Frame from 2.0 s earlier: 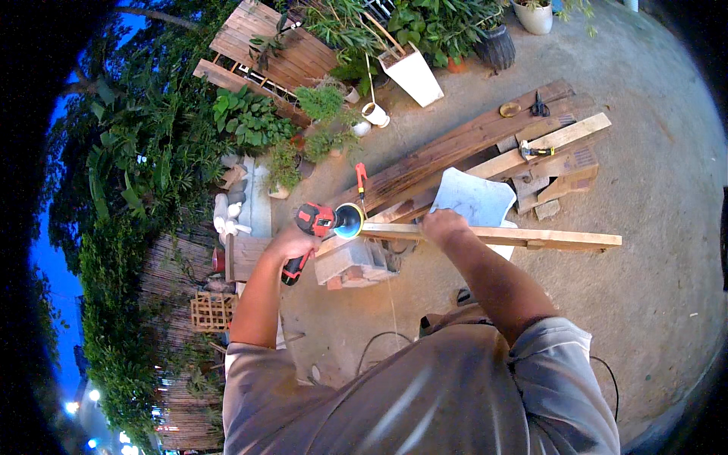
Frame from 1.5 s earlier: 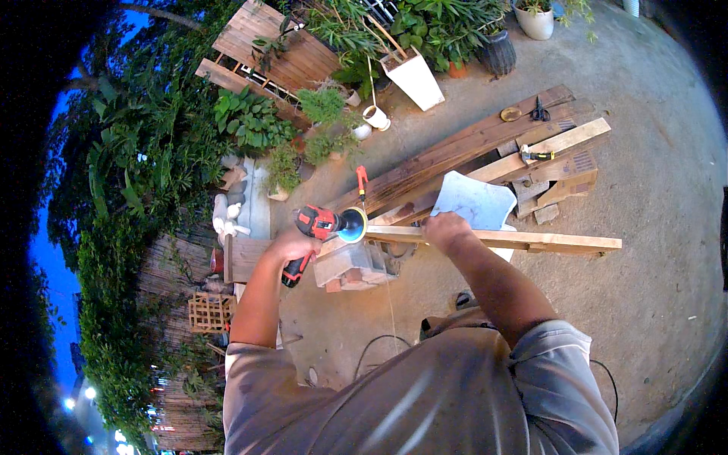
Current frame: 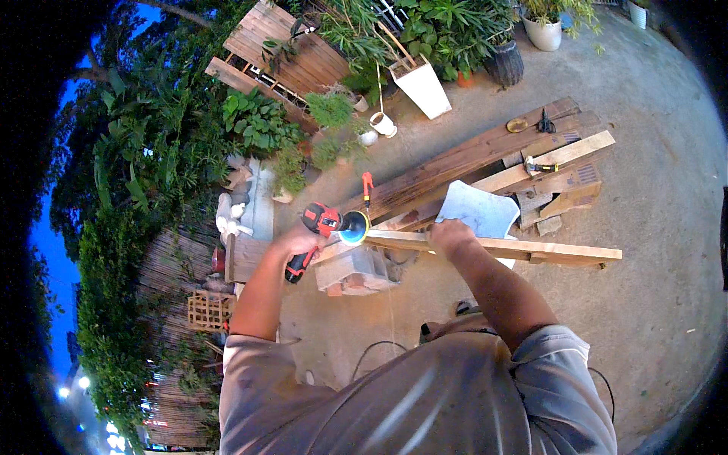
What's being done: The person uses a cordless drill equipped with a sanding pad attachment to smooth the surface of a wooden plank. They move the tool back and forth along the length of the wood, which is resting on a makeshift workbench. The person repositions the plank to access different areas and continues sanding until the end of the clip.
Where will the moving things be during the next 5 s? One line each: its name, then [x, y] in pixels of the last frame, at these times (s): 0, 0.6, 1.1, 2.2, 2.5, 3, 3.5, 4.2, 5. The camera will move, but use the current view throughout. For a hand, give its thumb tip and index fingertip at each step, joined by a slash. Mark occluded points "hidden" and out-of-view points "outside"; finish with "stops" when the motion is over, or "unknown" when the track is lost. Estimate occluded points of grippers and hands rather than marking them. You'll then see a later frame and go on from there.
right hand: [428, 236]/[436, 236] [434, 242]/[437, 240] [438, 238]/[441, 236] [440, 240]/[442, 238] [440, 239]/[441, 238] [441, 242]/[442, 240] [444, 238]/[446, 235] stops

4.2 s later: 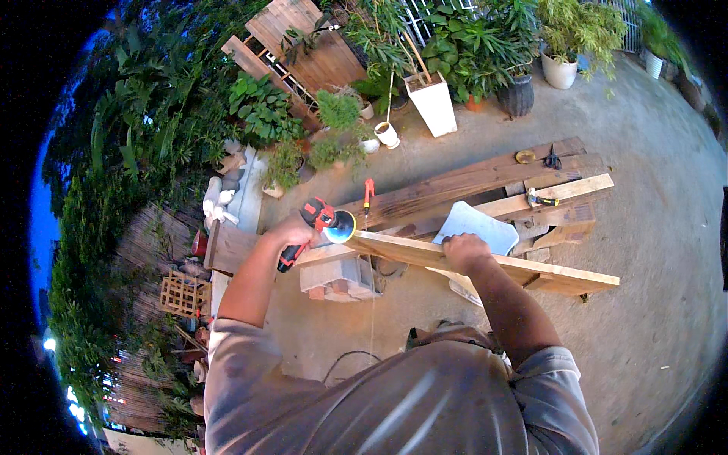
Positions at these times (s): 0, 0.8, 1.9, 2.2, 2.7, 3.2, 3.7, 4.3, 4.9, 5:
right hand: [449, 252]/[452, 251] [454, 251]/[454, 249] [456, 252]/[457, 249] [455, 253]/[457, 250] [458, 255]/[459, 251] [460, 255]/[462, 253] [459, 252]/[464, 251] [462, 258]/[467, 255] stops

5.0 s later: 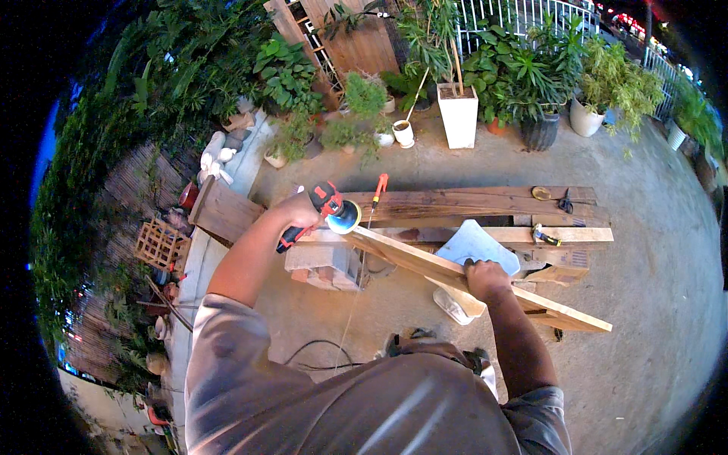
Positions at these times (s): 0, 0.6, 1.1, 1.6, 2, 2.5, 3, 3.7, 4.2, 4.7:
red and black cordless drill with sanding pad: [325, 201] [322, 199] [317, 203] [322, 205] [316, 208] [314, 212] [317, 210] [317, 211] [331, 220] [269, 265]
wide light wooden plank: [480, 283] [476, 282] [474, 282] [478, 283] [475, 281] [473, 280] [476, 282] [479, 284] [482, 286] [456, 275]
left hand: [316, 227]/[316, 223] [312, 225]/[313, 220] [311, 229]/[311, 225] [316, 232]/[315, 228] [310, 234]/[308, 230] [306, 236]/[304, 232] [313, 237]/[311, 233] [310, 239]/[311, 234] [321, 243]/[319, 238] [281, 272]/[280, 270]
right hand: [471, 276]/[475, 275] [469, 275]/[475, 269] [473, 272]/[476, 272] [472, 274]/[475, 270] [471, 273]/[474, 273] [470, 272]/[474, 271] [470, 272]/[475, 272] [471, 275]/[474, 273] [473, 276]/[477, 273] [485, 281]/[488, 274]

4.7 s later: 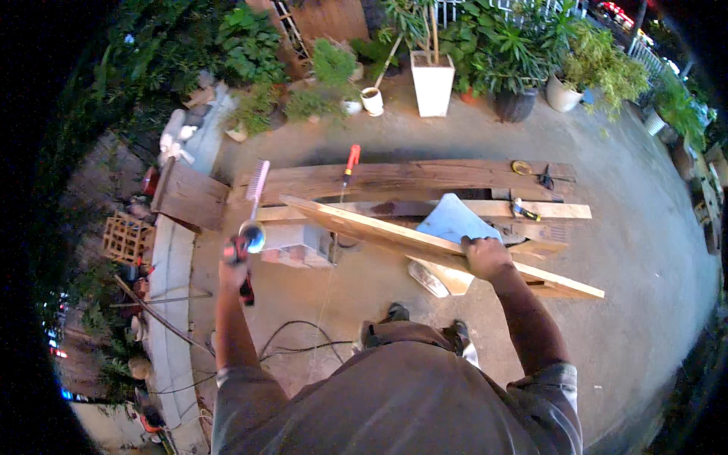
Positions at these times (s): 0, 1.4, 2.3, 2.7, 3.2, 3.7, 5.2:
red and black cordless drill with sanding pad: [241, 250] [255, 283] [303, 197] [306, 174] [308, 172] [307, 169] [294, 176]
wide light wooden plank: [444, 251] [464, 255] [474, 262] stops
left hand: [254, 257]/[253, 254] [258, 282]/[262, 280] [298, 220]/[298, 212] [299, 198]/[301, 193] [301, 196]/[304, 190] [297, 195]/[301, 188] [285, 204]/[286, 198]
right hand: [474, 258]/[476, 251] [414, 241]/[417, 226] [418, 234]/[419, 234] [413, 232]/[413, 232] [411, 230]/[412, 230] stops

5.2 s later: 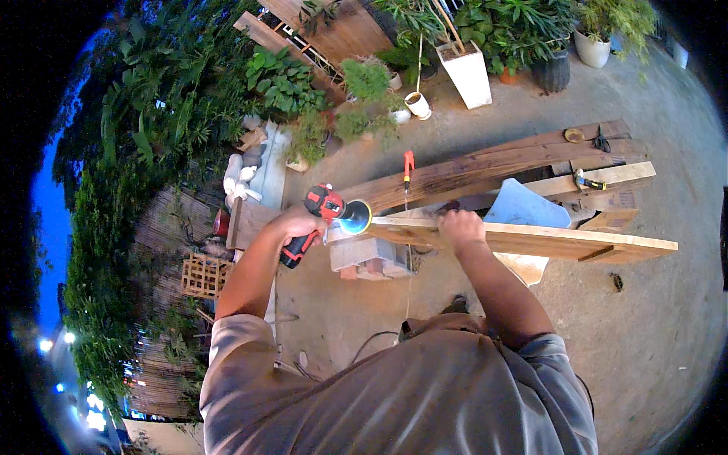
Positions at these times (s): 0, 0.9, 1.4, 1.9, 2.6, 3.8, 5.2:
red and black cordless drill with sanding pad: [324, 206] [325, 208] [320, 209] [317, 212] [316, 221] [319, 217] [306, 217]
left hand: [323, 233]/[323, 227] [325, 236]/[324, 231] [321, 235]/[321, 230] [320, 237]/[318, 233] [317, 244]/[316, 242] [320, 243]/[319, 241] [312, 244]/[310, 241]

